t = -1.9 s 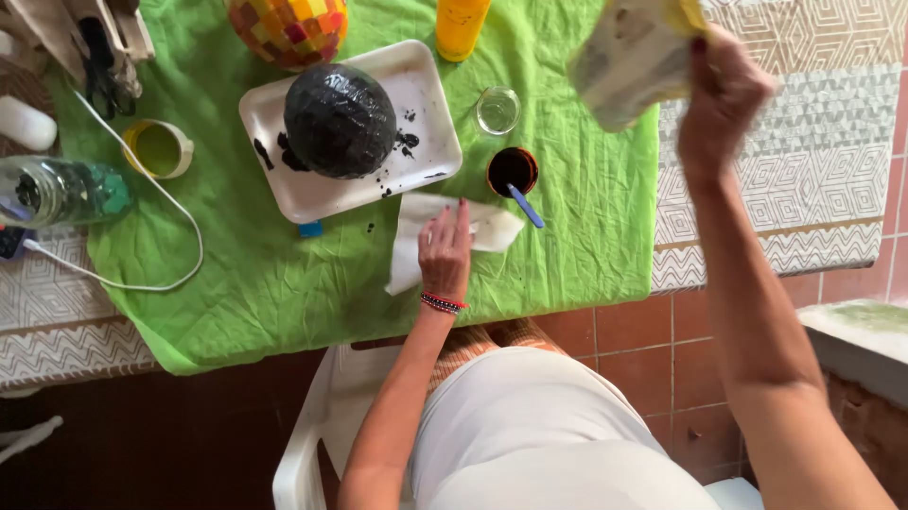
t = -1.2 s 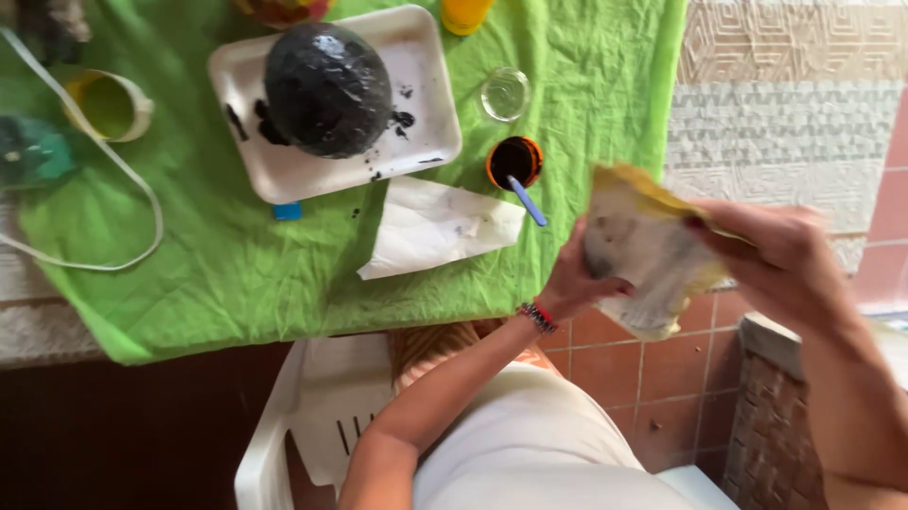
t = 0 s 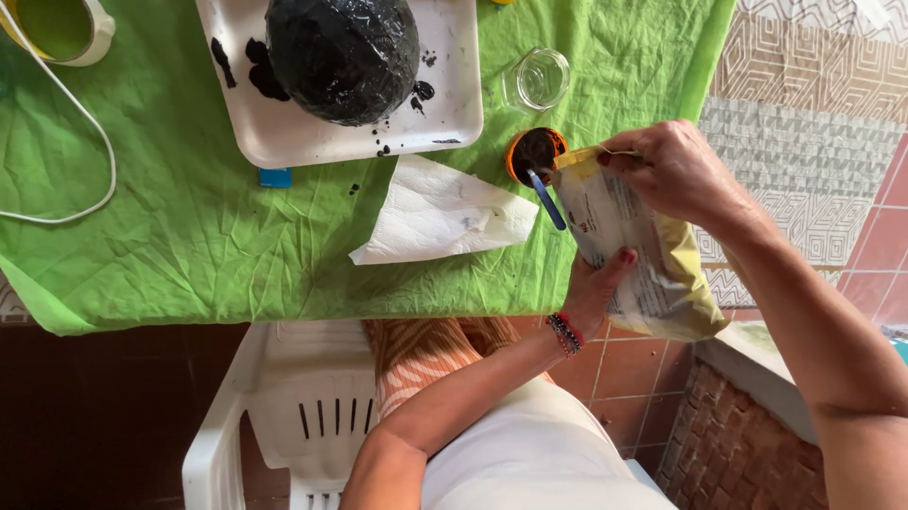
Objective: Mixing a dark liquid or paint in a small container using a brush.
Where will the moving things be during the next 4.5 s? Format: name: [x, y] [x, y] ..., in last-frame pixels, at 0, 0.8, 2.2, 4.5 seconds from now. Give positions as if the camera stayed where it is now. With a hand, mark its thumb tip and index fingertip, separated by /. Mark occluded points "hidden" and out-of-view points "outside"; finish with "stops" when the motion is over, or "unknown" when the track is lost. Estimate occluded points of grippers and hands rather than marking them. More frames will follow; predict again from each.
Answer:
yellow and white powder bag: [636, 244] [633, 238] [627, 233] outside
left hand: [640, 253]/[620, 231] [640, 235]/[624, 217] [626, 231]/[612, 212] [159, 199]/[152, 138]
right hand: [607, 163]/[598, 162] [598, 157]/[586, 152] [603, 153]/[588, 146] [636, 194]/[651, 195]

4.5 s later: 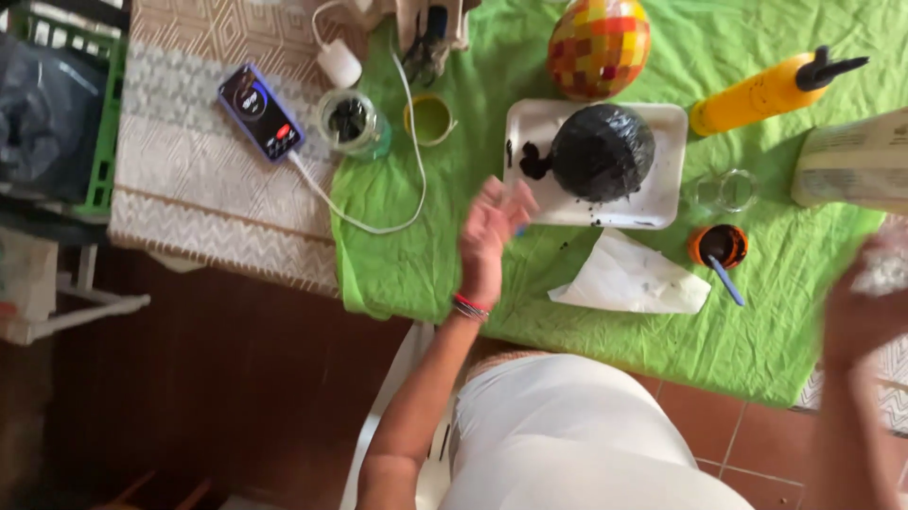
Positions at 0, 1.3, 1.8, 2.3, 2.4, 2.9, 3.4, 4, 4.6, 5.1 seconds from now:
white paper towel: [629, 279] [632, 271] [572, 258] [528, 234] [512, 218] [471, 217] [473, 193] [478, 190] [467, 218] [472, 207]
beige EKOS bag: [428, 25] [428, 25] [428, 25] [428, 25] [428, 25] [428, 25] [428, 25] [428, 25] [428, 25] [473, 7]
left hand: [498, 216]/[507, 185] [591, 264]/[599, 253] [568, 259]/[580, 243] [523, 241]/[492, 208] [517, 232]/[519, 230] [489, 202]/[505, 225] [478, 182]/[477, 176] [477, 204]/[481, 182] [484, 76]/[483, 53] outside
right hand: [811, 261]/[828, 255] [605, 277]/[607, 282] [583, 284]/[574, 270] [557, 246]/[548, 245] [535, 234]/[529, 230] [483, 207]/[471, 196] [497, 192]/[491, 190] [487, 213]/[486, 205] [481, 218]/[482, 216] [489, 211]/[488, 207]

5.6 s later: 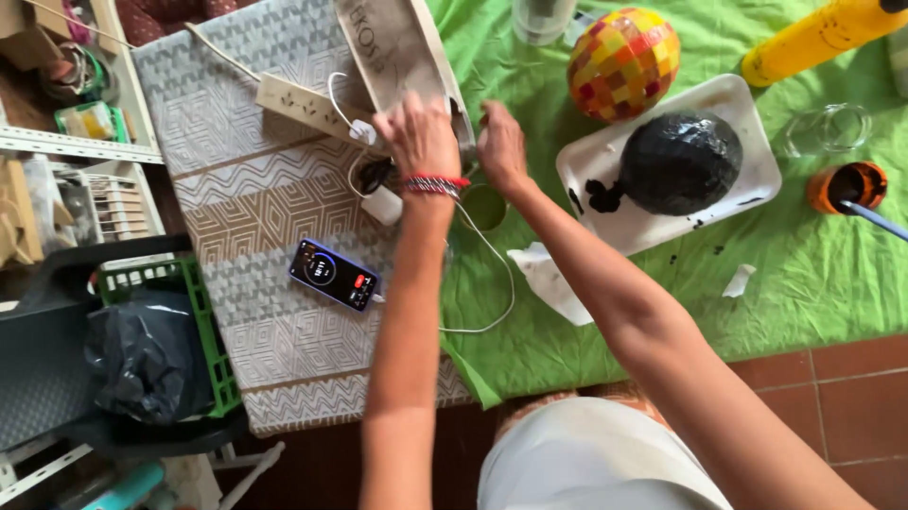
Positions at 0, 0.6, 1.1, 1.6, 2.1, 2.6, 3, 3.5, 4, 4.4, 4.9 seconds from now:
beige EKOS bag: [402, 60] [420, 70] [444, 62] stops
small pale bottle: hidden hidden [542, 182] [648, 210] [765, 241] [894, 275] outside outside [877, 226] [864, 219] [871, 218]
left hand: [435, 108]/[437, 111] [499, 196]/[472, 142] [546, 194]/[539, 171] [807, 284]/[814, 256] [840, 300]/[830, 300] outside/[898, 299] [897, 276]/outside [765, 279]/[783, 225] [762, 285]/[783, 246] [768, 284]/[789, 254] [768, 284]/[786, 257]
right hand: [485, 129]/[482, 104] [460, 144]/[476, 92] [535, 196]/[545, 173] [812, 257]/[813, 301] outside outside [892, 273]/outside [904, 238]/outside [886, 237]/[904, 213] [882, 225]/[893, 203] [891, 223]/outside

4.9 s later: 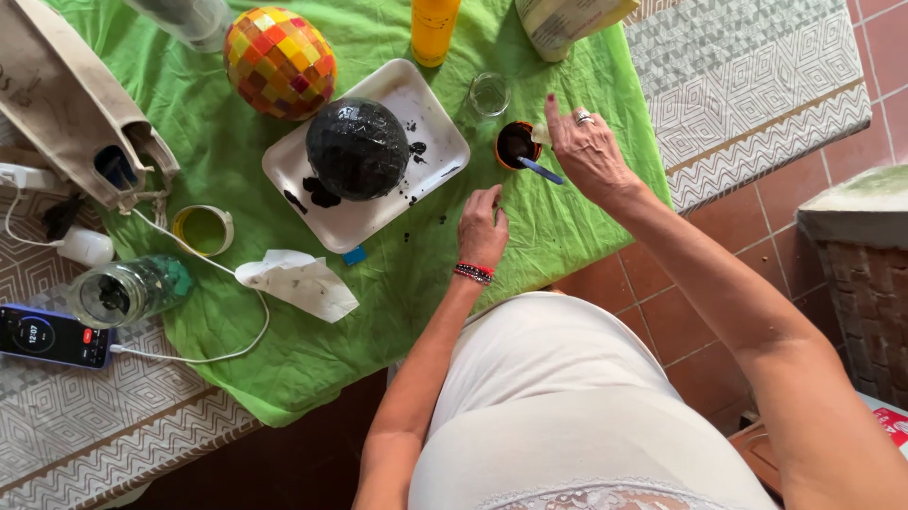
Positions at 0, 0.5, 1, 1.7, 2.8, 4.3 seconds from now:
small pale bottle: [542, 135] [535, 138] [537, 140] [544, 141] [544, 174] [579, 211]
left hand: [501, 214]/[502, 187] [501, 214]/[503, 188] [502, 214]/[503, 189] [502, 216]/[503, 190] [539, 186]/[536, 154] [549, 207]/[554, 236]
right hand: [559, 133]/[549, 102] [559, 131]/[543, 108] [566, 134]/[548, 118] [557, 147]/[550, 112] [558, 160]/[544, 134] [608, 132]/[553, 76]

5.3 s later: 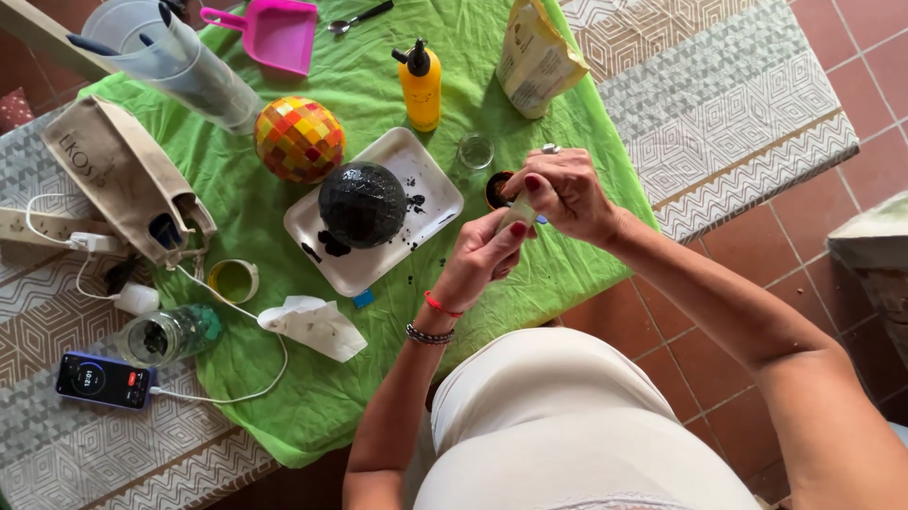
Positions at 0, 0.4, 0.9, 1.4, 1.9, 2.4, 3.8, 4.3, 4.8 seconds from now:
small pale bottle: [518, 217] [499, 216] [262, 240] stops
blue-handled spoon: [541, 220] [541, 220] [541, 220] [536, 197] [526, 198] [539, 199] [537, 216] [541, 206] [512, 225]
small orange cup of dark mixture: [501, 188] [501, 188] [501, 188] [501, 188] [507, 185] [507, 196] [514, 210] stops
left hand: [517, 223]/[531, 235] [518, 223]/[506, 212] [275, 232]/[246, 226] [329, 250]/[290, 242] [529, 229]/[482, 184] [523, 223]/[481, 183] [521, 236]/[494, 191] [519, 239]/[487, 192] [519, 237]/[481, 189]
right hand: [528, 181]/[503, 200] [494, 210]/[484, 165] [543, 215]/[558, 175] [538, 210]/[540, 188] [528, 209]/[521, 196] [548, 200]/[539, 198] [555, 206]/[549, 212] [547, 208]/[540, 207] [518, 234]/[514, 227]

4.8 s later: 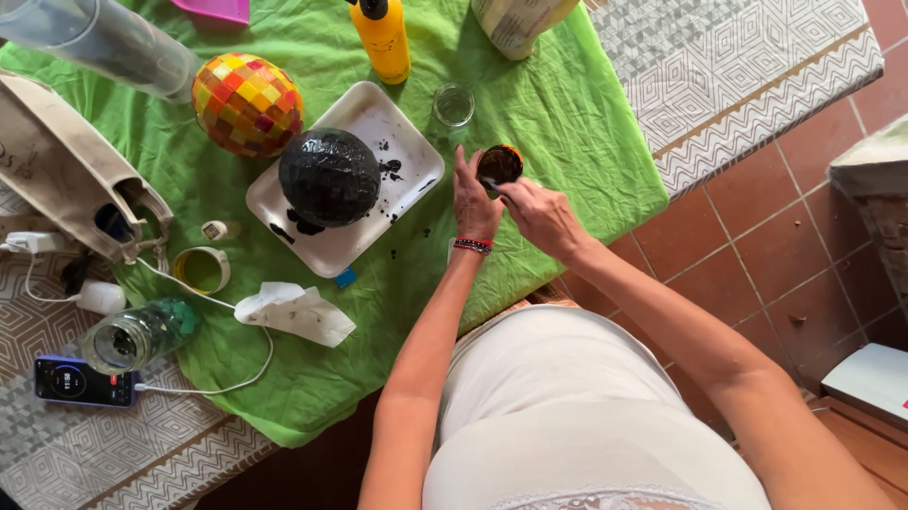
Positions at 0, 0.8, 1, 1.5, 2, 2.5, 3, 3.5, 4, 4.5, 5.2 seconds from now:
blue-handled spoon: [495, 188] [515, 180] [512, 171] [528, 185] [530, 187] [530, 186] [529, 186] [531, 184] [535, 189] [542, 193] [529, 170]
right hand: [505, 195]/[500, 187] [522, 179]/[519, 175] [525, 170]/[520, 168] [544, 201]/[533, 185] [547, 204]/[538, 188] [547, 205]/[537, 192] [551, 206]/[540, 189] [560, 204]/[539, 182] [567, 214]/[545, 191] [574, 215]/[554, 190] [554, 184]/[538, 167]

